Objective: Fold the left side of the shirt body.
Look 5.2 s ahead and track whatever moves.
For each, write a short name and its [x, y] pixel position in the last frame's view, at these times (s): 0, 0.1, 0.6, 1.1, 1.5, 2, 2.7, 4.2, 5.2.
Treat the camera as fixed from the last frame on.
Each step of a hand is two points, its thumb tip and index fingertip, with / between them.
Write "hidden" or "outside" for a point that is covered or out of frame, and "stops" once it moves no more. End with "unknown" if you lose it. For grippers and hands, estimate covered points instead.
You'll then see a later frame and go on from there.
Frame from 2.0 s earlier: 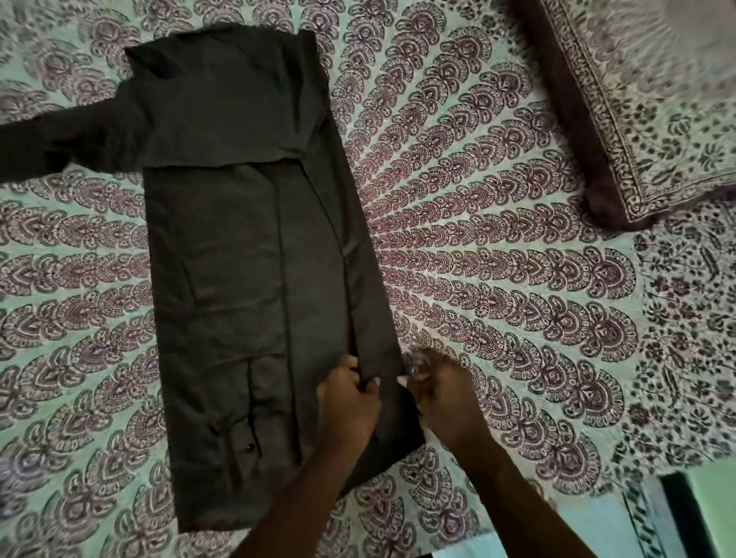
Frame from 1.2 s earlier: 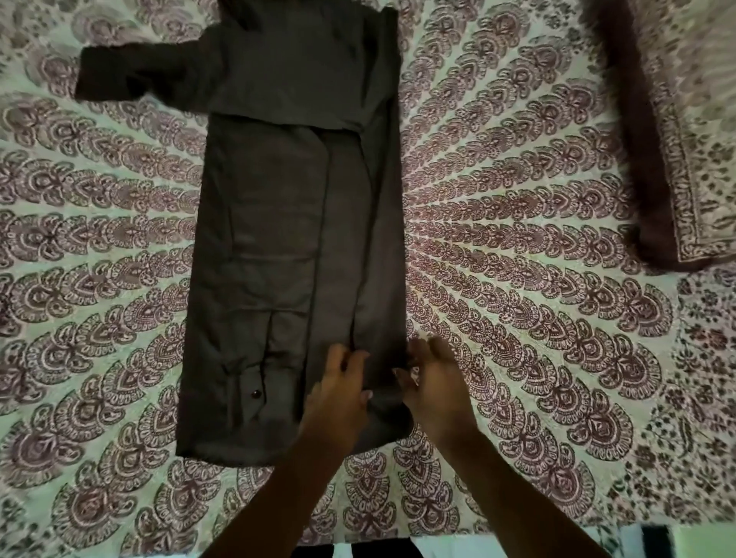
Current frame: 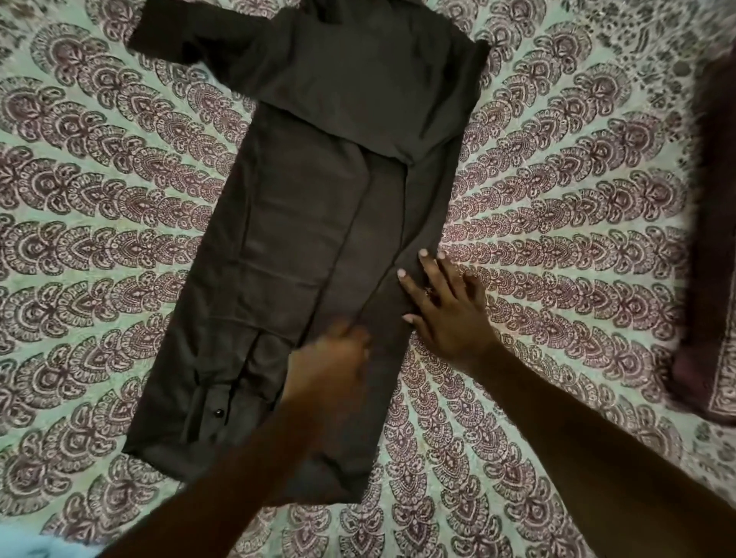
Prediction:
dark brown button-up shirt: [322, 236] [322, 240] [331, 230] [328, 235] [324, 253] [328, 249] [326, 231] [328, 198] [311, 266]
left hand: [363, 349]/[365, 336] [367, 281]/[376, 279] [389, 219]/[391, 212] [399, 215]/[399, 201] [362, 417]/[364, 391] [354, 441]/[362, 376] [399, 288]/[398, 231] [394, 280]/[394, 222] [324, 452]/[345, 390]
right hand: [409, 310]/[408, 270] [408, 310]/[408, 272] [408, 316]/[408, 283] [407, 315]/[406, 284] [398, 356]/[382, 325] [408, 290]/[419, 240] [430, 225]/[426, 192] [425, 182]/[435, 150] [388, 410]/[414, 365]

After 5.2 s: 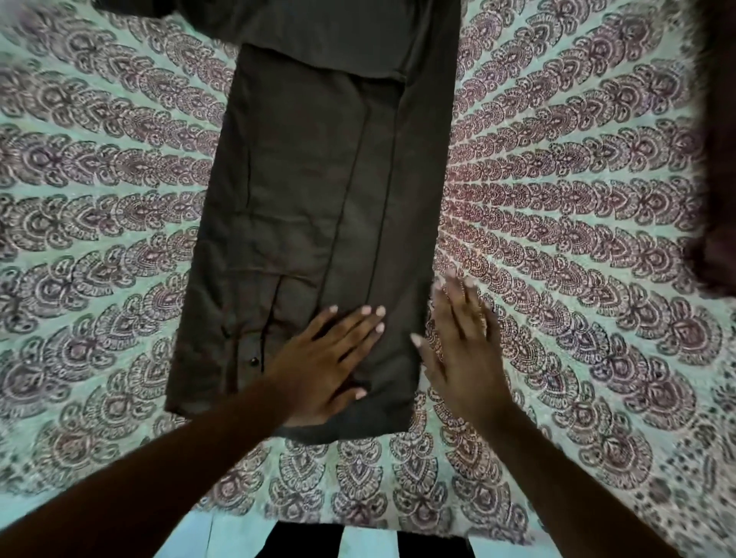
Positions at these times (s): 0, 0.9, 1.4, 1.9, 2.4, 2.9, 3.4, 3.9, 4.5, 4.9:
dark brown button-up shirt: [322, 201] [327, 191] [326, 170] [335, 132] [322, 120] [317, 115] [328, 179] stops
left hand: [364, 384]/[375, 322] [366, 366]/[388, 272] [297, 139]/[286, 110] outside outside [344, 139]/[352, 122] [336, 279]/[356, 270] [351, 336]/[341, 333] [324, 353]/[322, 336] [324, 349]/[315, 336]
right hand: [422, 331]/[441, 285] [394, 378]/[403, 323] [362, 175]/[366, 141] [274, 49]/[301, 32] [276, 59]/[304, 42] [415, 11]/[376, 54] [423, 214]/[426, 207] [386, 266]/[409, 226] [380, 301]/[423, 238] [374, 301]/[418, 239]

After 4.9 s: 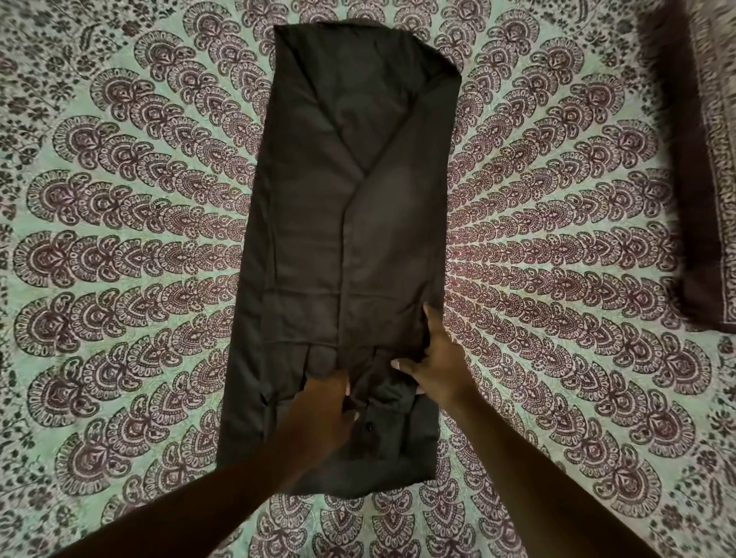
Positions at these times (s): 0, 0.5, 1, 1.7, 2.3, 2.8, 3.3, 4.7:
dark brown button-up shirt: [343, 259] [355, 264] [357, 223] [356, 208] [356, 212] [353, 244] [344, 269] [342, 265]
left hand: [354, 410]/[344, 398] [379, 201]/[363, 168] [355, 184]/[352, 185] [349, 193]/[352, 181] [355, 195]/[362, 176] [356, 262]/[364, 225] [356, 384]/[364, 323] [204, 429]/[264, 384]
right hand: [393, 360]/[427, 300] [420, 219]/[437, 198] [428, 86]/[445, 81] [426, 55]/[437, 46] [394, 188]/[403, 152] [383, 291]/[388, 252] [390, 394]/[383, 349] [438, 444]/[393, 404]

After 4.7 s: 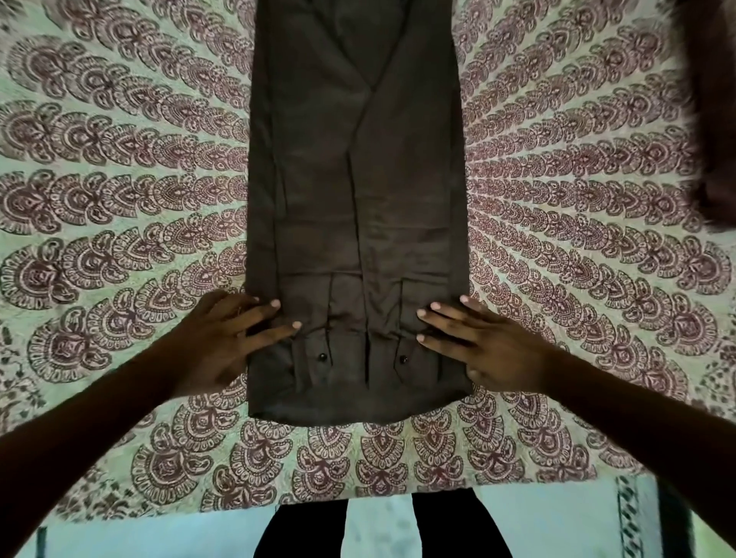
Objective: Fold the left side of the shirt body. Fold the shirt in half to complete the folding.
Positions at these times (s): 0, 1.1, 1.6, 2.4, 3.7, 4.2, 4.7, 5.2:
dark brown button-up shirt: [359, 190] [359, 100] [361, 93] [362, 85] [358, 32] outside outside outside
left hand: [230, 371]/[288, 319] [287, 160]/[289, 161] [281, 156]/[253, 142] [342, 190]/[329, 144] [254, 138]/[266, 125] outside [328, 28]/outside outside
right hand: [473, 364]/[425, 329] [428, 154]/[427, 144] [457, 121]/[466, 118] [423, 223]/[424, 183] [471, 160]/[459, 133] outside outside outside

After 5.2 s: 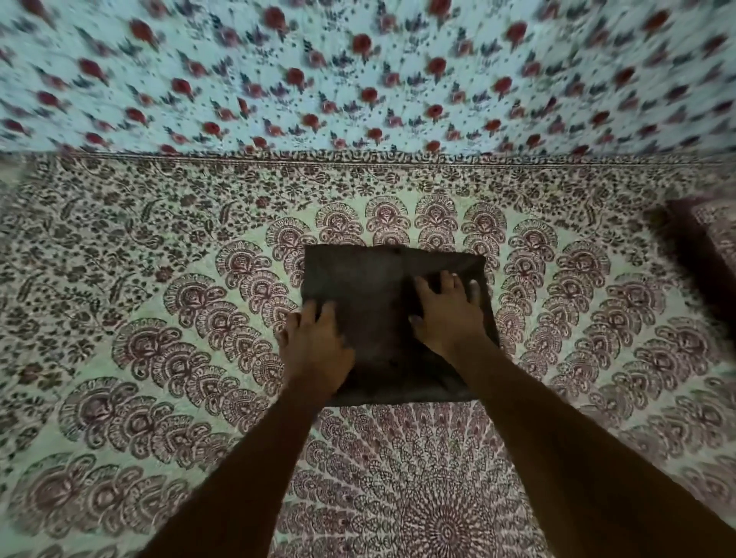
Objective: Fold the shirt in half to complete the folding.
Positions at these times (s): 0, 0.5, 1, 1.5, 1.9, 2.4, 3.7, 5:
dark brown button-up shirt: [391, 324] [410, 320] [408, 318] [317, 438] outside outside outside outside
left hand: [347, 341]/[331, 303] [357, 365]/[358, 356] [386, 408]/[382, 377] [204, 438]/[264, 415] outside outside outside outside
right hand: [407, 316]/[418, 277] [312, 282]/[339, 311] [376, 312]/[391, 291] [317, 523]/[311, 422] outside outside outside outside

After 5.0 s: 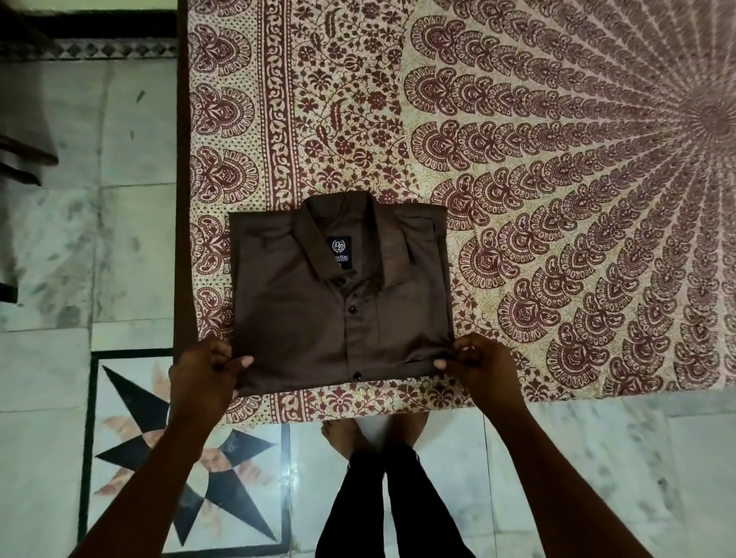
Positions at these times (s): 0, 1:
left hand: [251, 358]/[234, 357] [252, 258]/[236, 241]
right hand: [436, 368]/[451, 357] [427, 241]/[439, 235]

